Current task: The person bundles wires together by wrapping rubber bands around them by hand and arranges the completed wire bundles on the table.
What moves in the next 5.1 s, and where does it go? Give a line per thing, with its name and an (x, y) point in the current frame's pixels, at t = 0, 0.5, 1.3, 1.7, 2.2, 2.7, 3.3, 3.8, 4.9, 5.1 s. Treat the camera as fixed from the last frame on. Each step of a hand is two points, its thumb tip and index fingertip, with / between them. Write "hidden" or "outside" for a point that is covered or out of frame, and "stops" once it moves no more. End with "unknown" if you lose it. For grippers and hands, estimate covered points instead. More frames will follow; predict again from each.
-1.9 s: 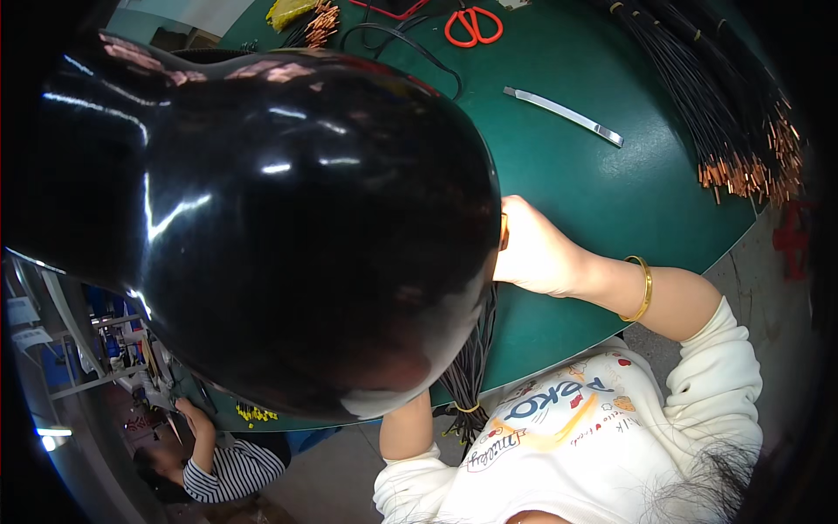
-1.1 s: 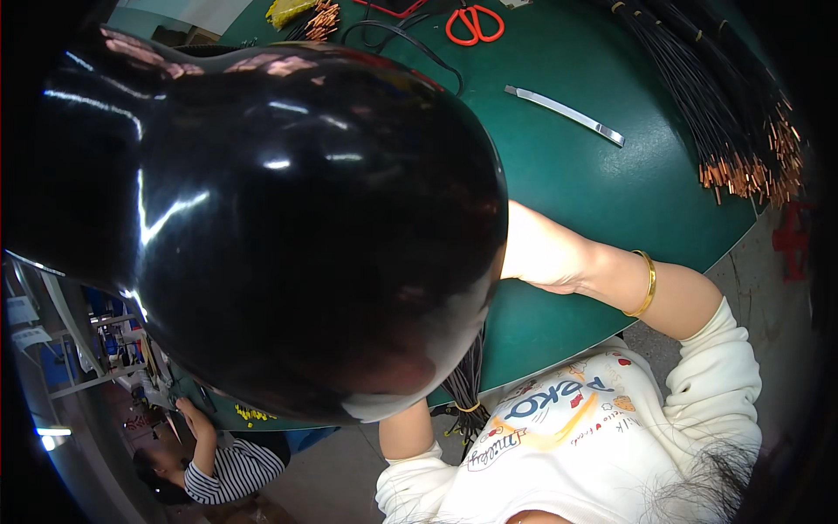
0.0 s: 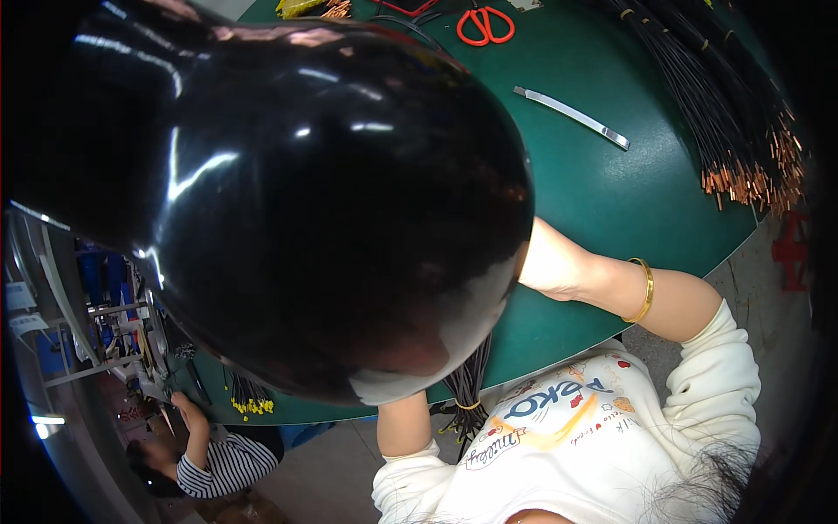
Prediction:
banded bundle of black wires with copper and yellow ends: (467, 383) (461, 392) (464, 388) (462, 392) (462, 394) (461, 397) (462, 396) (459, 394) (486, 344) (482, 375)
left hand: (426, 286)/(422, 260) (433, 287)/(428, 267) (442, 289)/(431, 268) (438, 295)/(421, 274) (445, 296)/(438, 266) (413, 286)/(417, 261) (392, 293)/(415, 263) (381, 290)/(403, 256) (511, 377)/(492, 342) (496, 409)/(491, 401)
right hand: (457, 264)/(447, 258) (459, 266)/(455, 258) (458, 263)/(446, 250) (460, 259)/(453, 250) (462, 263)/(457, 251) (468, 236)/(454, 228) (465, 234)/(448, 226) (466, 235)/(443, 223) (524, 189)/(498, 179) (527, 160)/(495, 156)

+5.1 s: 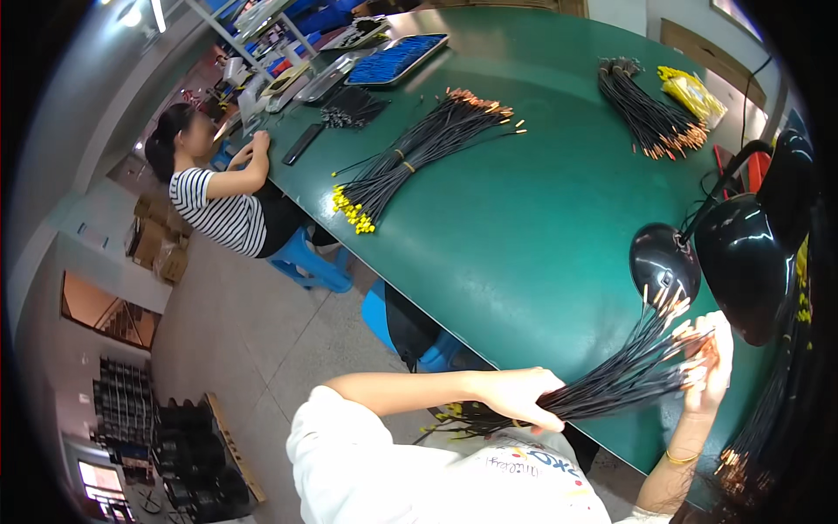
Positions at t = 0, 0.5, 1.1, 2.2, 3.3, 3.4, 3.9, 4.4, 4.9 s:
banded bundle of black wires with copper and yellow ends: (576, 400) (538, 409) (577, 387) (568, 345) (614, 367) (610, 367) (623, 393) (608, 361) (598, 353)
single black wire with copper tip and yellow connector: hidden (689, 347) (687, 360) (716, 336) (764, 373) (740, 373) (682, 389) (685, 376) (623, 357)
single black wire with copper tip and yellow connector: hidden hidden hidden hidden hidden hidden (788, 217) (807, 259) (742, 288)
left hand: (558, 428)/(547, 421) (523, 430)/(519, 429) (554, 406)/(558, 382) (554, 346)/(560, 334) (692, 411)/(724, 365) (699, 407)/(707, 385) (675, 389)/(679, 390) (685, 388)/(694, 384) (651, 433)/(650, 430)
right hand: (717, 334)/(710, 316) (750, 321)/(747, 327) (788, 328)/(789, 316) unknown

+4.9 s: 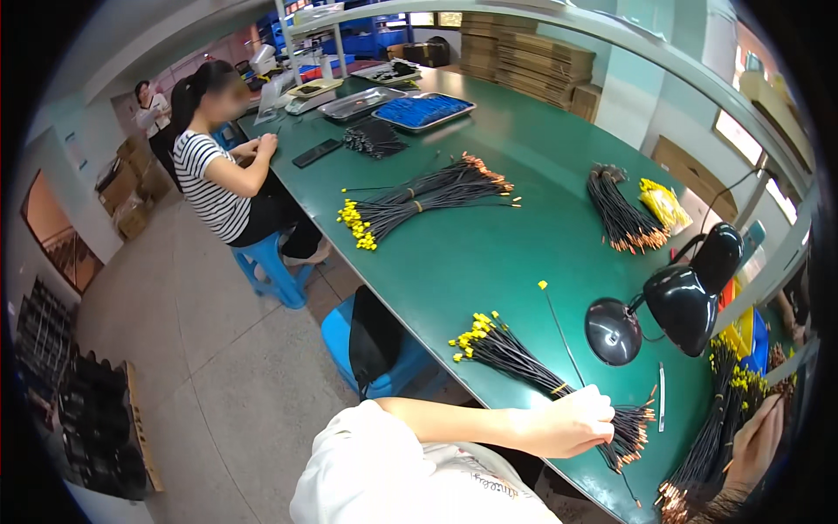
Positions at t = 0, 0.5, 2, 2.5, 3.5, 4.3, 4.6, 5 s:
single black wire with copper tip and yellow connector: (580, 380) (533, 344) (601, 297) (562, 310) (574, 314) (559, 320) (563, 316) (565, 314)
single black wire with copper tip and yellow connector: (680, 353) (521, 357) (610, 303) (567, 312) (577, 314) (563, 318) (568, 315) (569, 313)
left hand: (603, 443)/(601, 439) (564, 413)/(567, 404) (522, 380)/(538, 375) (509, 362)/(521, 364) (519, 390)/(527, 389) (516, 394)/(527, 401) stops
right hand: (759, 429)/(768, 405) (602, 415)/(590, 428) (590, 295)/(583, 300) (558, 315)/(547, 314) (563, 320)/(554, 324) (553, 323)/(548, 339) (556, 322)/(545, 333) (552, 329)/(542, 332)

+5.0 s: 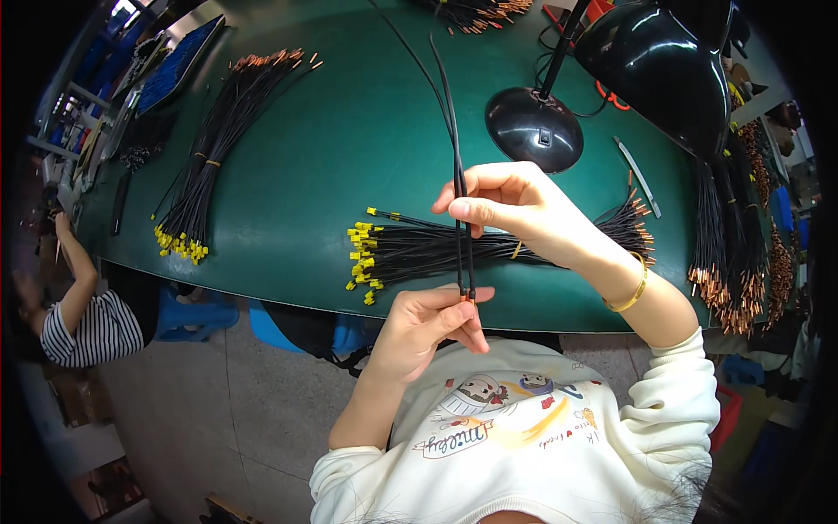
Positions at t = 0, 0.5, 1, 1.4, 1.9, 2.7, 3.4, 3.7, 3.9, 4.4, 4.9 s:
banded bundle of black wires with copper and yellow ends: (503, 248) (503, 248) (503, 248) (503, 248) (503, 248) (503, 248) (522, 241) (516, 267) (487, 282) (520, 269) (507, 279)
single black wire with copper tip and yellow connector: (457, 164) (437, 175) (137, 182) (75, 205) (112, 216) hidden hidden hidden hidden hidden hidden
single black wire with copper tip and yellow connector: (462, 164) (431, 168) (130, 186) (69, 211) (110, 225) hidden hidden hidden hidden hidden hidden
left hand: (463, 304)/(484, 297) (441, 293)/(460, 284) (154, 275)/(167, 254) (81, 214)/(87, 206) (126, 231)/(136, 230) (131, 244)/(133, 242) (528, 259)/(539, 216) (508, 285)/(501, 267) (467, 305)/(459, 286) (552, 224)/(548, 205) (517, 200)/(511, 182)
right hand: (454, 210)/(441, 215) (462, 213)/(446, 224) (461, 312)/(439, 295) (467, 344)/(429, 335) (452, 352)/(420, 338) (434, 341)/(422, 327) (556, 359)/(543, 341) (575, 279)/(553, 258) (584, 218)/(572, 201) (569, 185)/(550, 173) (570, 202)/(543, 176)

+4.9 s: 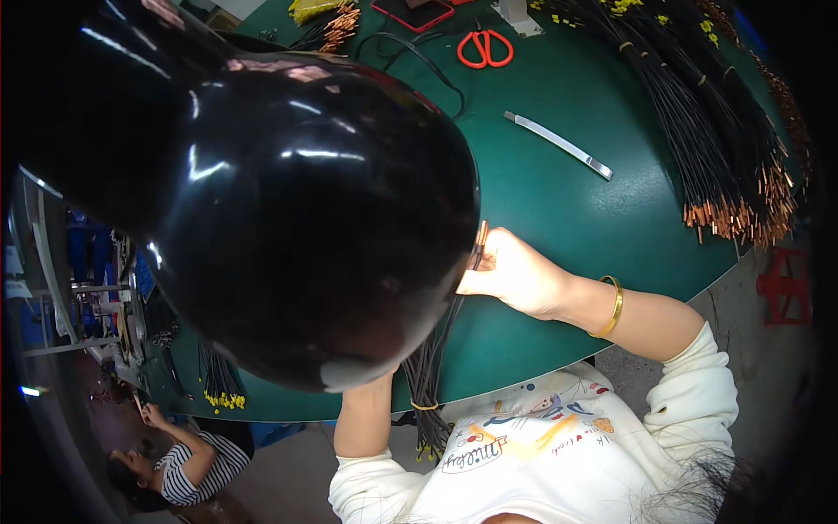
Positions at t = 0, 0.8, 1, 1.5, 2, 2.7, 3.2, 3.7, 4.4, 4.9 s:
banded bundle of black wires with copper and yellow ends: (423, 376) (433, 387) (435, 383) (438, 355) (438, 390) (433, 414) (432, 421) (427, 433) (431, 428) (430, 425)
left hand: (411, 287)/(404, 265) (431, 298)/(428, 277) (435, 297)/(427, 275) (438, 298)/(430, 276) (450, 302)/(442, 277) (427, 295)/(427, 283) (444, 300)/(443, 289) (425, 292)/(424, 270) (395, 291)/(391, 278) (409, 291)/(407, 274)
right hand: (443, 284)/(416, 256) (447, 271)/(431, 250) (454, 261)/(435, 240) (444, 270)/(427, 251) (450, 278)/(445, 256) (458, 274)/(447, 253) (456, 279)/(449, 258) (450, 266)/(446, 260) (467, 250)/(454, 242) (462, 264)/(441, 250)

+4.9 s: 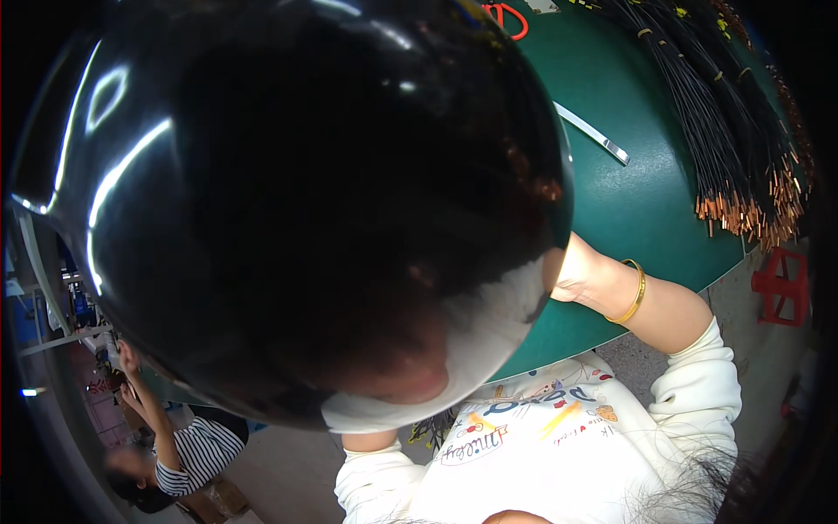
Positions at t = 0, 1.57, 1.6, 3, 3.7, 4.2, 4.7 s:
banded bundle of black wires with copper and yellow ends: (439, 419) (437, 407) (438, 406) (443, 305) (392, 343) (442, 372) (441, 384)
left hand: (415, 274)/(412, 256) (421, 269)/(439, 256) (420, 270)/(438, 257) (483, 297)/(455, 213) (397, 256)/(414, 264) (442, 280)/(457, 258) (424, 277)/(426, 240)
right hand: (480, 248)/(455, 231) (482, 242)/(463, 217) (482, 243)/(462, 218) (477, 182)/(466, 179) (448, 291)/(422, 261) (463, 260)/(444, 256) (479, 283)/(458, 222)

